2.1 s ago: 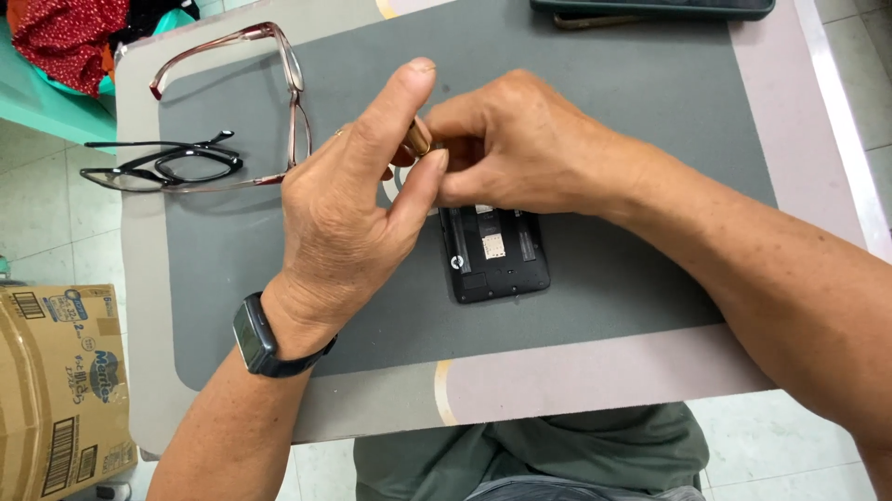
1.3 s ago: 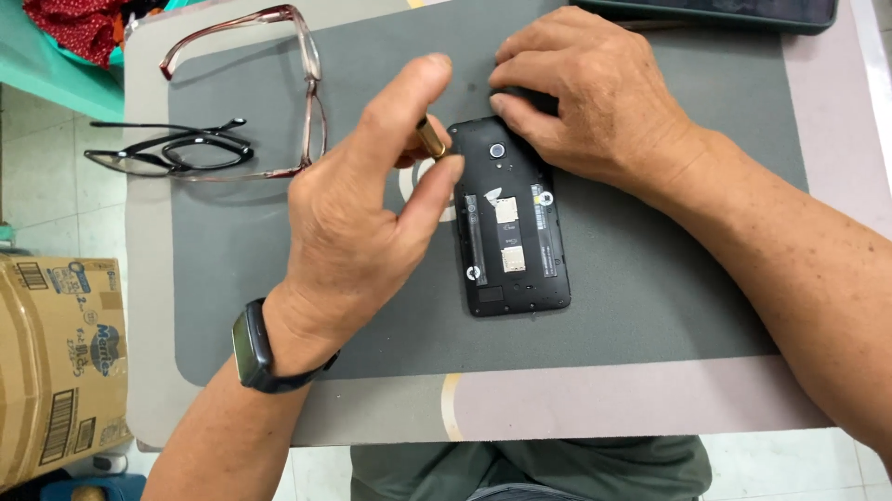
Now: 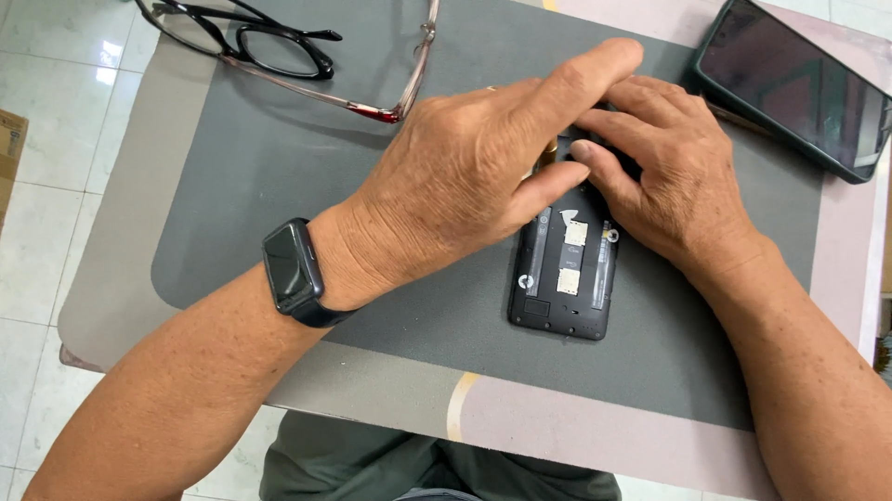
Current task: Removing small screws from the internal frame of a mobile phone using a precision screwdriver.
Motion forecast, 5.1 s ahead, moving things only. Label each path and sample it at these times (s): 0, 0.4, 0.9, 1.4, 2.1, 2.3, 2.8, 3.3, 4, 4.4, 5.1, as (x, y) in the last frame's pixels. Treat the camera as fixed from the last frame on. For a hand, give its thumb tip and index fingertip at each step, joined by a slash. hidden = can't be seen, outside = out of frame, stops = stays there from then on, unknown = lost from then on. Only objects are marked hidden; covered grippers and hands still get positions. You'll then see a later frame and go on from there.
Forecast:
gold precision screwdriver: (548, 153) (567, 169) hidden hidden hidden hidden (586, 164) (590, 162) (581, 175) (552, 173) (549, 199)
left hand: (575, 151)/(621, 54) (543, 177)/(663, 110) (558, 158)/(645, 125) (542, 164)/(649, 117) (550, 152)/(653, 104) (549, 177)/(674, 120) (586, 167)/(629, 124) (581, 167)/(651, 99) (578, 178)/(642, 124) (579, 170)/(597, 139) (602, 181)/(617, 136)
right hand: (579, 141)/(572, 115) (584, 140)/(579, 125) (582, 143)/(579, 112) (585, 138)/(582, 114) (585, 141)/(580, 117) (586, 138)/(586, 115) (587, 140)/(583, 127) stops

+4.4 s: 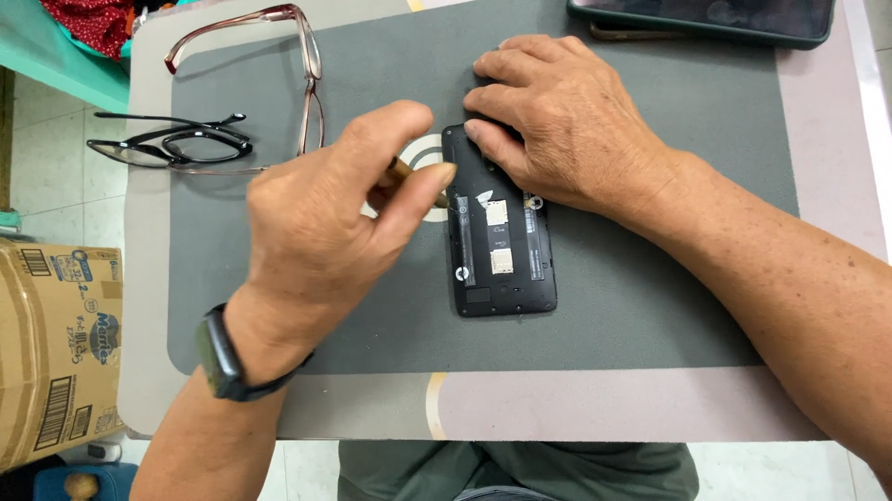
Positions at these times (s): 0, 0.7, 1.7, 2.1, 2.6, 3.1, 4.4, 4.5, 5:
gold precision screwdriver: (403, 173) (408, 197) hidden hidden (434, 207) (408, 210) (445, 203) (448, 202) (431, 197)
left hand: (435, 159)/(424, 128) (458, 161)/(441, 119) (431, 178)/(480, 128) (421, 205)/(493, 147) (429, 215)/(482, 142) (459, 168)/(443, 110) (438, 194)/(498, 147) (450, 205)/(487, 133) (428, 197)/(472, 135)

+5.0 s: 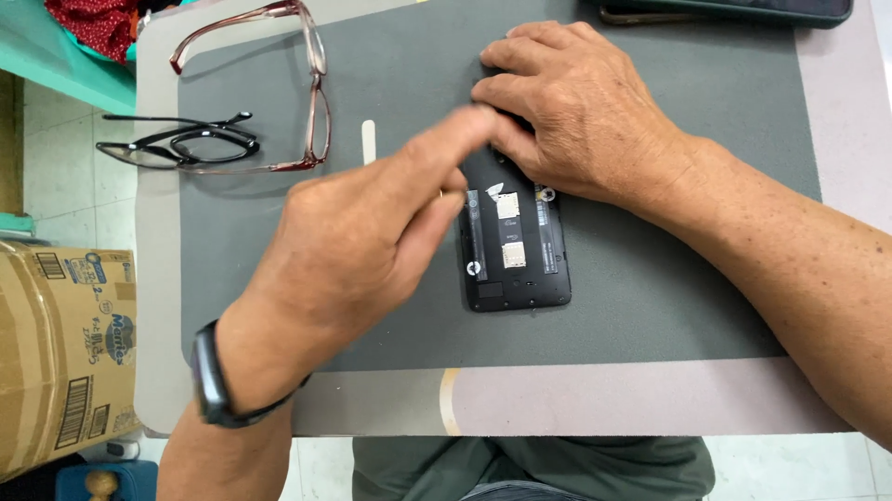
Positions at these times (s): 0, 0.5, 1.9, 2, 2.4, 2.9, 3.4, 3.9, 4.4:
gold precision screwdriver: (441, 191) (423, 186) (423, 185) (422, 185) (417, 179) hidden hidden hidden hidden
left hand: (438, 191)/(482, 127) (439, 190)/(457, 91) (430, 203)/(490, 136) (452, 165)/(449, 85) (444, 166)/(450, 83) (419, 188)/(461, 93) (443, 157)/(438, 100) (465, 130)/(450, 96) (438, 172)/(459, 100)
right hand: (483, 113)/(483, 100) (479, 110)/(482, 87) (497, 116)/(476, 95) (479, 111)/(479, 93) (480, 111)/(480, 92) (486, 110)/(485, 89) (486, 106)/(479, 88) (496, 77)/(543, 63) (516, 54)/(539, 27)

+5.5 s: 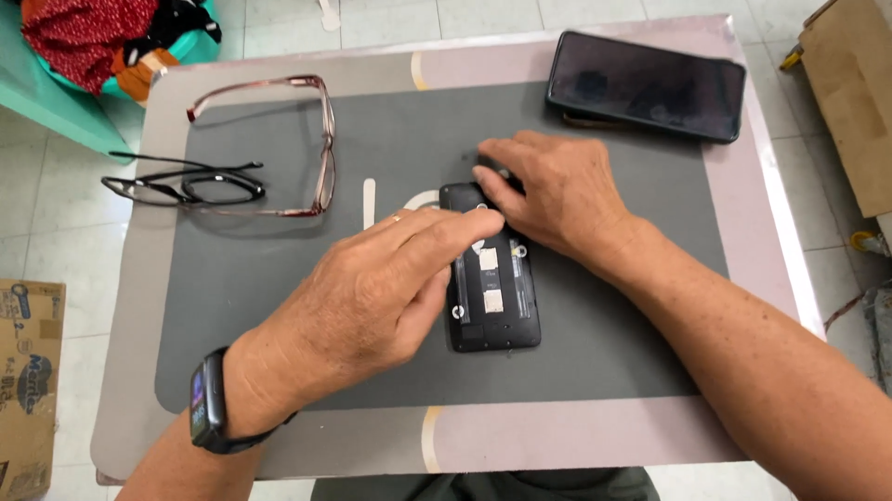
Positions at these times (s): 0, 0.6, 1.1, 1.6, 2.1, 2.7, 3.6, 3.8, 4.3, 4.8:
gold precision screwdriver: hidden hidden (423, 241) (421, 233) (422, 238) (419, 289) hidden hidden (421, 346) (446, 353)
left hand: (426, 269)/(492, 220) (428, 234)/(457, 184) (437, 236)/(452, 190) (442, 237)/(440, 170) (414, 248)/(455, 185) (425, 287)/(473, 254) (443, 327)/(487, 307) (453, 341)/(468, 324) (468, 318)/(448, 293) (461, 342)/(464, 320)
right hand: (483, 169)/(484, 150) (480, 169)/(481, 165) (479, 171)/(480, 166) (483, 168)/(481, 170) (496, 167)/(512, 182) (441, 217)/(435, 188) (441, 225)/(439, 199) (440, 225)/(436, 198) (451, 225)/(450, 211) (467, 221)/(476, 214)

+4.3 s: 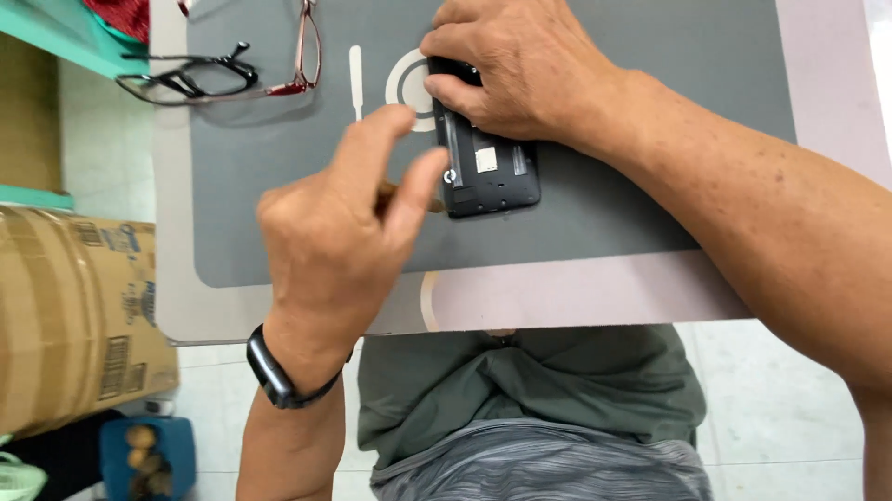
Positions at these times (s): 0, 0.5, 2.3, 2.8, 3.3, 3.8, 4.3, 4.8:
gold precision screwdriver: (392, 193) (409, 192) hidden hidden (405, 200) (552, 239) (586, 232) (368, 221)
left hand: (438, 159)/(406, 126) (424, 179)/(422, 151) (439, 163)/(412, 128) (448, 212)/(464, 143) (406, 198)/(445, 145) (444, 189)/(471, 171) (541, 249)/(576, 213) (398, 228)/(396, 221)
right hand: (434, 77)/(434, 62) (453, 72)/(466, 67) unknown

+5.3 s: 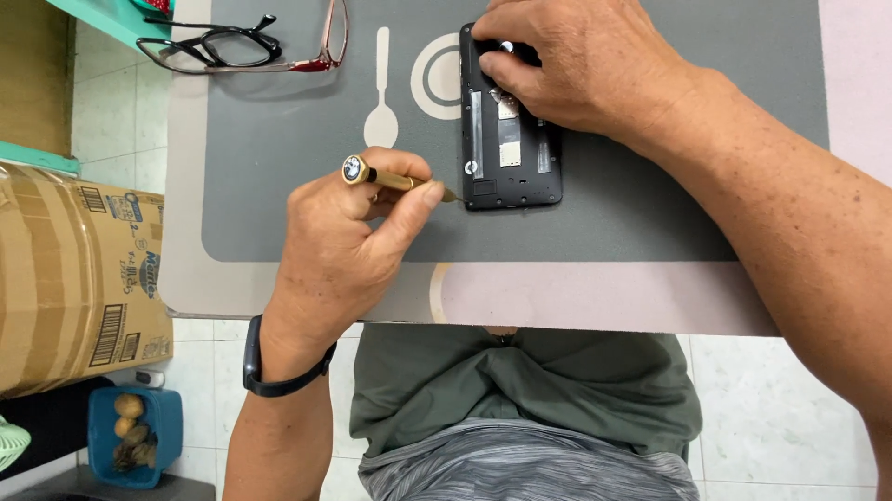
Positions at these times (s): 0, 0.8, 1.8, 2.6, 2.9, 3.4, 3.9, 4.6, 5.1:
gold precision screwdriver: (399, 181) (424, 169) (432, 179) (444, 168) (422, 186) (453, 198) (468, 171) (458, 176) (457, 174)
left hand: (433, 186)/(423, 186) (439, 191)/(450, 155) (470, 167)/(442, 185) (454, 156)/(439, 111) (454, 163)/(424, 193) (465, 201)/(473, 170) (479, 176)/(501, 127) (461, 182)/(484, 145) (453, 182)/(492, 118)
right hand: (497, 54)/(502, 56) (496, 55)/(504, 59) (497, 57)/(511, 63) (496, 58)/(510, 64) (495, 61)/(515, 69) (498, 64)/(515, 72) (500, 63)/(523, 74) stops

